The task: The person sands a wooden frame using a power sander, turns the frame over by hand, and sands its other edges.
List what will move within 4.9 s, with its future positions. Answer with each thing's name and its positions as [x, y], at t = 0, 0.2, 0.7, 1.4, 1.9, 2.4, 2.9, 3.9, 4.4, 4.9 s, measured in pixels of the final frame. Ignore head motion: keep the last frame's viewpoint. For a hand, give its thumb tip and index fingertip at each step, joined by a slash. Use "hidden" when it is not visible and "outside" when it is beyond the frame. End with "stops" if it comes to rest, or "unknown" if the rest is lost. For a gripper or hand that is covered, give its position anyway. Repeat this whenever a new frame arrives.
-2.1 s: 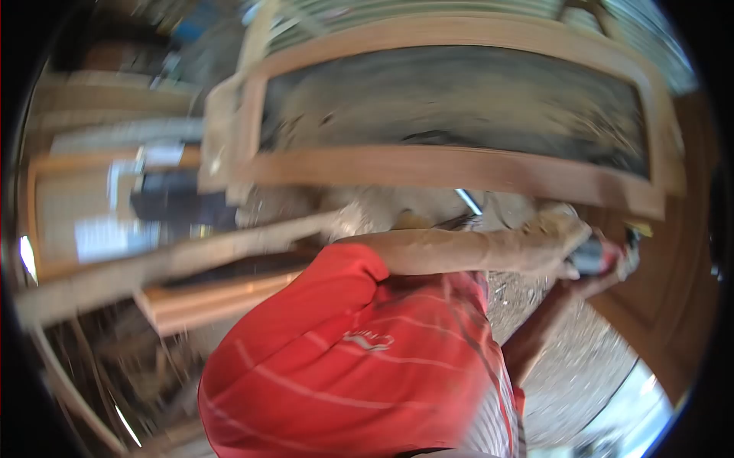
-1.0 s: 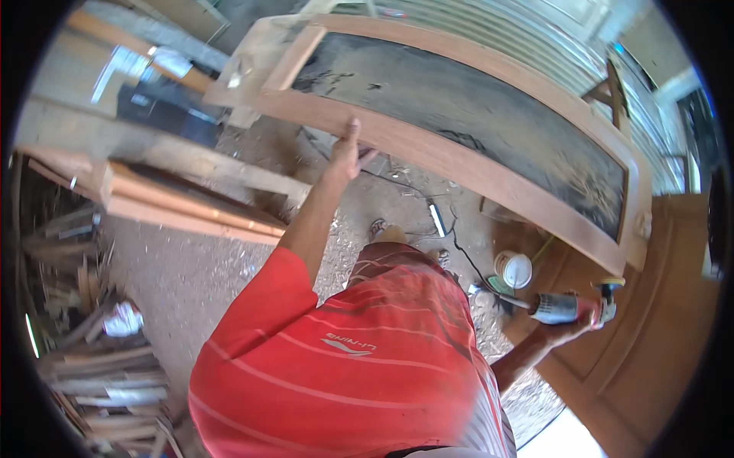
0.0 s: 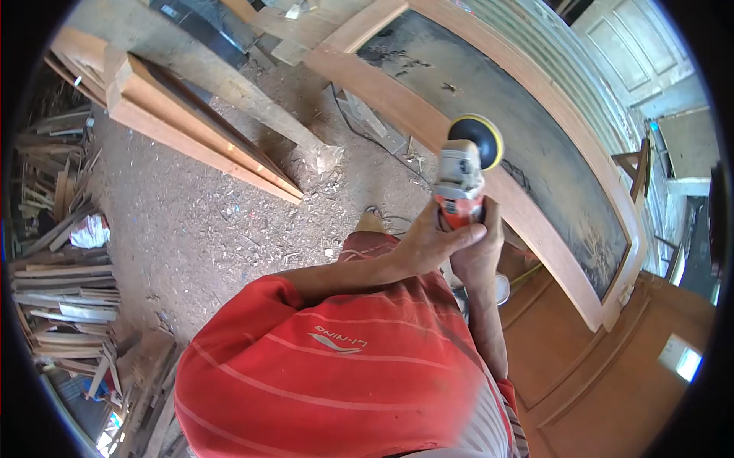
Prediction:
red and grey power sander with yellow disc: [461, 197] [408, 183] [375, 186] [331, 122] [319, 108] [307, 98] [313, 102] [345, 126] [370, 146] [381, 153]
left hand: [478, 231]/[475, 200] [428, 207]/[425, 193] [388, 194]/[390, 189] [346, 122]/[351, 124] [333, 106]/[339, 109] [323, 98]/[328, 99] [328, 100]/[333, 102] [360, 122]/[364, 124] [391, 147]/[391, 148] [403, 158]/[403, 158]
right hand: [444, 218]/[476, 197] [412, 211]/[433, 184] [384, 221]/[396, 195] [347, 142]/[355, 130] [331, 124]/[340, 112] [318, 115]/[330, 101] [325, 121]/[335, 109] [360, 141]/[368, 130] [384, 166]/[392, 152] [396, 173]/[404, 161]

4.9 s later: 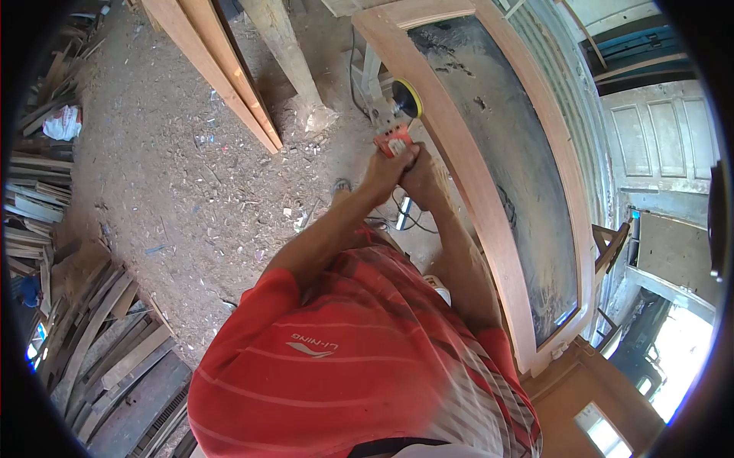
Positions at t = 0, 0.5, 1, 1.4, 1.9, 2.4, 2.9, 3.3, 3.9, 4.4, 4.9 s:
red and grey power sander with yellow disc: [393, 137] [410, 169] [437, 219] [416, 176] [455, 255] [455, 250] [473, 301] [470, 293] [432, 208] [427, 204] [473, 302]
left hand: [414, 150]/[412, 151] [431, 181]/[426, 180] [458, 235]/[451, 230] [438, 190]/[434, 186] [471, 267]/[464, 258] [477, 266]/[469, 260] [489, 315]/[483, 303] [485, 306]/[480, 302] [453, 221]/[444, 216] [447, 215]/[439, 210] [485, 316]/[481, 309]
right hand: [401, 162]/[411, 154] [411, 192]/[425, 180] [434, 246]/[447, 230] [417, 203]/[430, 188] [456, 278]/[467, 263] [457, 273]/[466, 256] [471, 318]/[482, 303] [470, 309]/[480, 296] [434, 232]/[445, 217] [430, 231]/[442, 214] [471, 320]/[482, 306]

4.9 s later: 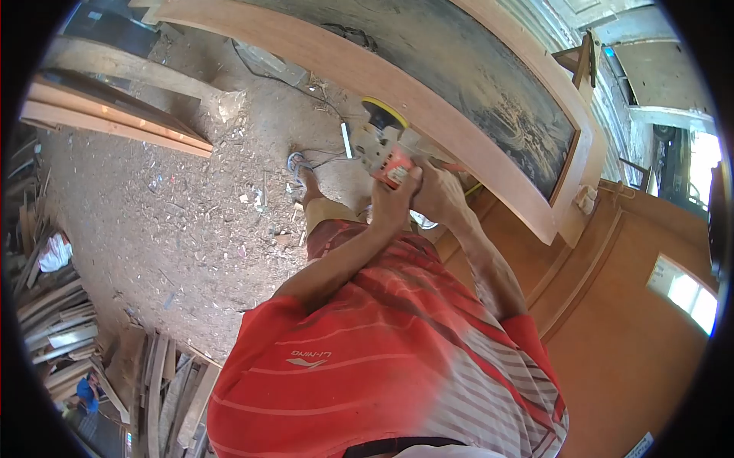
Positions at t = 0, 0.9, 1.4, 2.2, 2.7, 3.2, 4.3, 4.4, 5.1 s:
red and grey power sander with yellow disc: [391, 164] [324, 150] [386, 173] [347, 159] [354, 137] [416, 172] [437, 189] [442, 193] [531, 255]
left hand: [417, 173]/[413, 169] [333, 172]/[328, 148] [330, 230]/[365, 190] [287, 156]/[319, 129] [298, 131]/[328, 101] [360, 164]/[389, 137] [400, 191]/[423, 158] [406, 196]/[428, 162] [499, 257]/[513, 223]
right hand: [404, 188]/[412, 165] [335, 190]/[345, 146] [336, 178]/[391, 149] [364, 167]/[356, 147] [373, 144]/[364, 126] [428, 178]/[422, 161] [454, 196]/[441, 175] [456, 198]/[441, 175] [533, 263]/[525, 236]

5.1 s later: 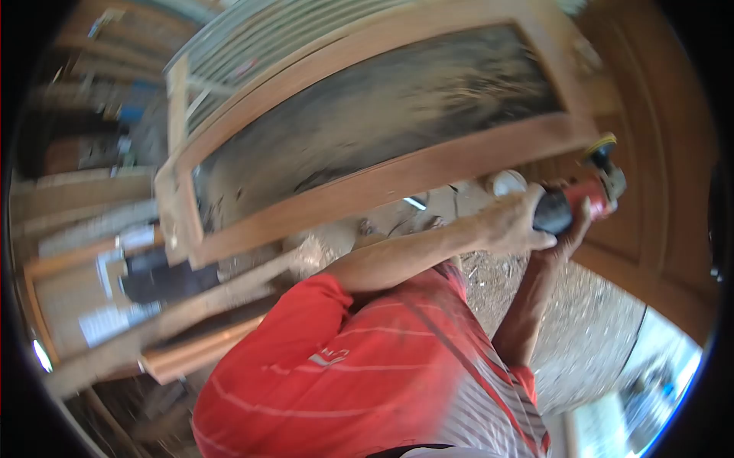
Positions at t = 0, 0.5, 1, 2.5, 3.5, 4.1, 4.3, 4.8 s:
red and grey power sander with yellow disc: [581, 200] [381, 149] [230, 159] [192, 267] [199, 269] [261, 248] [257, 254] [206, 277]
left hand: [550, 240]/[544, 192] [354, 221]/[346, 196] [216, 224]/[205, 218] [195, 270]/[201, 272] [199, 277]/[209, 275] [255, 267]/[270, 265] [257, 271]/[270, 273] [203, 285]/[220, 272]
right hand: [590, 204]/[567, 182] [367, 157]/[377, 155] [218, 169]/[239, 154] [193, 278]/[196, 259] [200, 284]/[207, 267] [261, 257]/[278, 240] [255, 265]/[270, 248] [208, 290]/[221, 273]

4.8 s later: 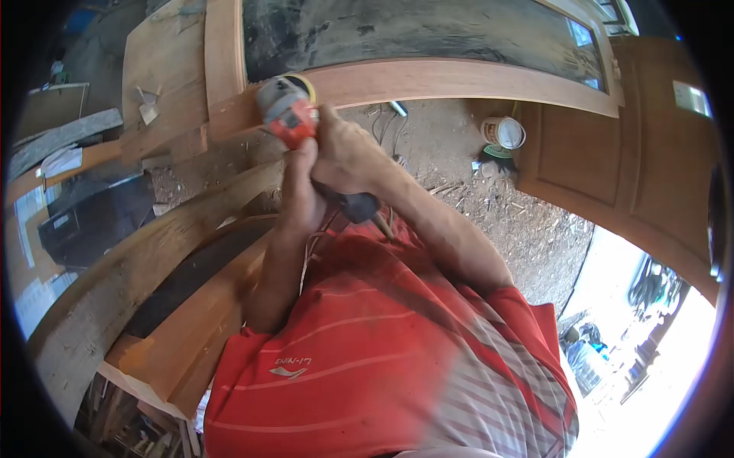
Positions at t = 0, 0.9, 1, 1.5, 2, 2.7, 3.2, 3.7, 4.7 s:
red and grey power sander with yellow disc: [298, 129] [421, 105] [451, 103] [590, 113] [488, 91] [506, 104] [618, 122] [633, 130] [620, 118]
left hand: [304, 139]/[330, 124] [440, 121]/[446, 121] [452, 122]/[451, 124] [367, 105]/[331, 71] [284, 65]/[251, 54] [297, 63]/[263, 51] [395, 61]/[356, 45] [390, 58]/[366, 55] [391, 58]/[373, 52]
right hand: [304, 152]/[330, 127] [417, 130]/[436, 110] [451, 122]/[467, 109] [580, 110]/[575, 114] [481, 101]/[490, 102] [498, 118]/[506, 119] [613, 121]/[608, 127] [631, 125]/[627, 128] [618, 114]/[612, 119]

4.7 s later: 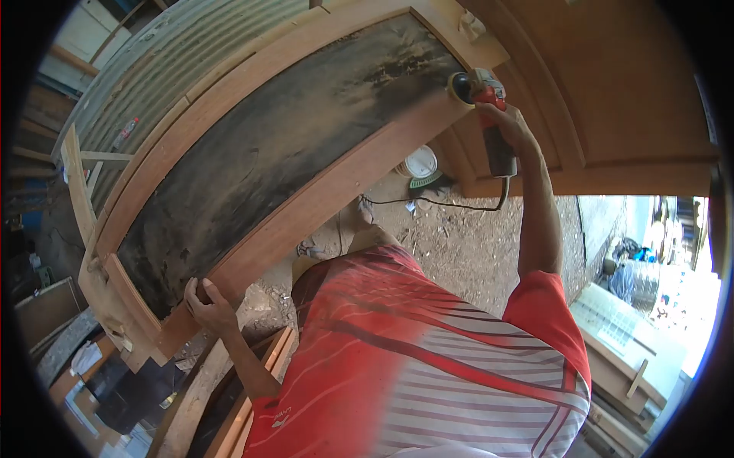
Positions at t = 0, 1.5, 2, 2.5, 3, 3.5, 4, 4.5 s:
red and grey power sander with yellow disc: [491, 105] [426, 1] outside [293, 42] [390, 2] [399, 1] [257, 73] [276, 53]
left hand: [204, 281]/[195, 279] [197, 280]/[195, 282] [196, 279]/[194, 282] [199, 276]/[195, 277] [198, 276]/[195, 278] [198, 276]/[196, 278] [202, 274]/[196, 276] [164, 293]/[147, 306]
right hand: [481, 107]/[483, 113] outside/[422, 5] outside [275, 51]/[298, 56] [376, 2]/[388, 8] [384, 2]/[396, 8] [241, 90]/[262, 87] [260, 65]/[281, 63]

